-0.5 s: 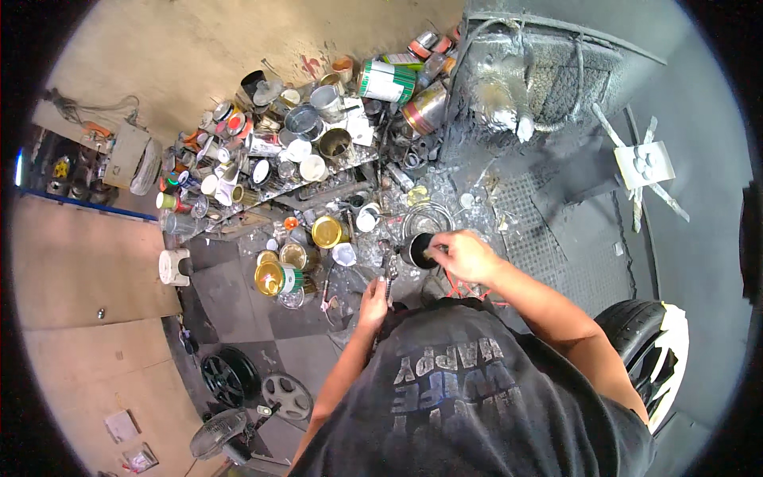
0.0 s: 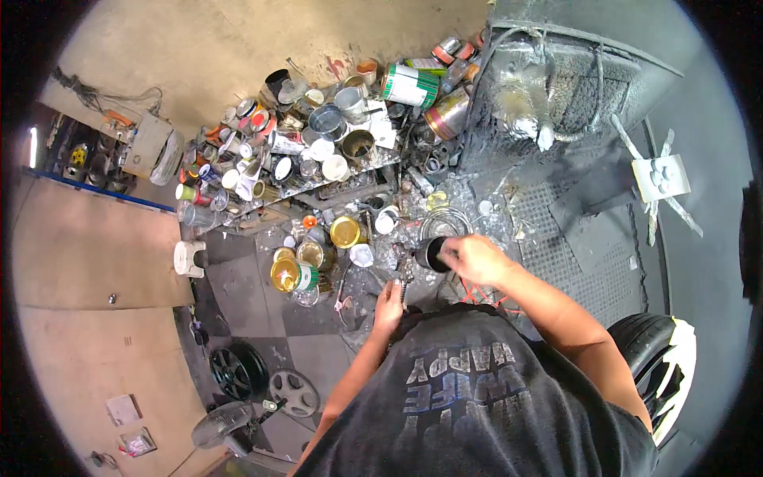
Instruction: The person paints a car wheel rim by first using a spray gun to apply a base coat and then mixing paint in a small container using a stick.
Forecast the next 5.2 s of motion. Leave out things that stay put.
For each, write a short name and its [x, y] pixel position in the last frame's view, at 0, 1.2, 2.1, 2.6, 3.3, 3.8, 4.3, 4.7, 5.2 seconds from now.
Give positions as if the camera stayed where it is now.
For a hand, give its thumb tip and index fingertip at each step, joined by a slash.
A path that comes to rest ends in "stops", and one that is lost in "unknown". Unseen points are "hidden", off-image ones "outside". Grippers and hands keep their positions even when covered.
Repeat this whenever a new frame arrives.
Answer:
spray gun with black paint cup: [426, 256] [435, 248] [428, 250] [427, 253] [425, 251] [437, 241] [426, 241] [433, 242] [435, 247]
small paintbrush with yellow ferrule: [448, 252] [462, 238] [456, 265] [451, 260] [449, 254] [447, 251] [447, 230] [461, 257] [464, 243]
left hand: [396, 281]/[403, 286] [404, 275]/[403, 276] [396, 275]/[401, 275] [393, 277]/[398, 277] [391, 274]/[401, 283] [406, 271]/[408, 272] [398, 273]/[396, 270] [401, 272]/[401, 271] [405, 276]/[405, 275]
right hand: [444, 258]/[446, 254] [469, 239]/[467, 238] [465, 264]/[466, 258] [455, 267]/[456, 261] [450, 257]/[450, 251] [449, 252]/[449, 247] [455, 235]/[454, 234] [471, 252]/[470, 250] [477, 249]/[471, 239]

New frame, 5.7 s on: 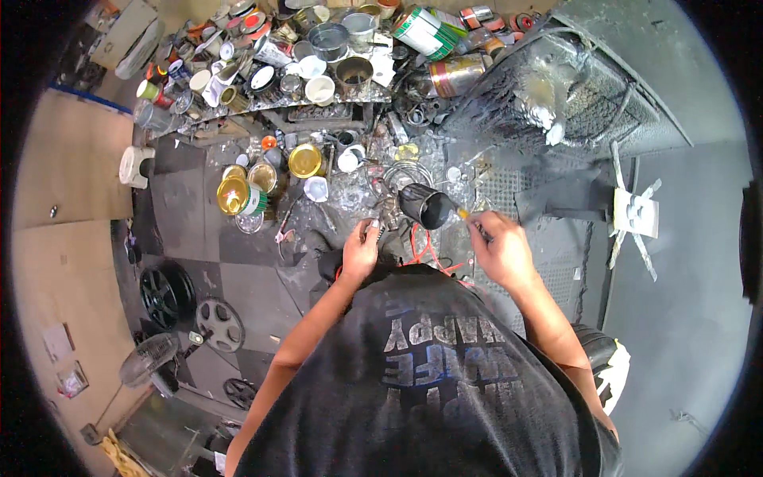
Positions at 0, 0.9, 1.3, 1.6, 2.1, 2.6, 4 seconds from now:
small paintbrush with yellow ferrule: [467, 218] [443, 226] [453, 203] [462, 206] [476, 192] [477, 193] [436, 210]
right hand: [475, 229]/[476, 222] [442, 234]/[442, 227] [452, 203]/[456, 201] [468, 198]/[468, 198] [481, 189]/[482, 189] [480, 194]/[482, 193] [434, 213]/[437, 207]

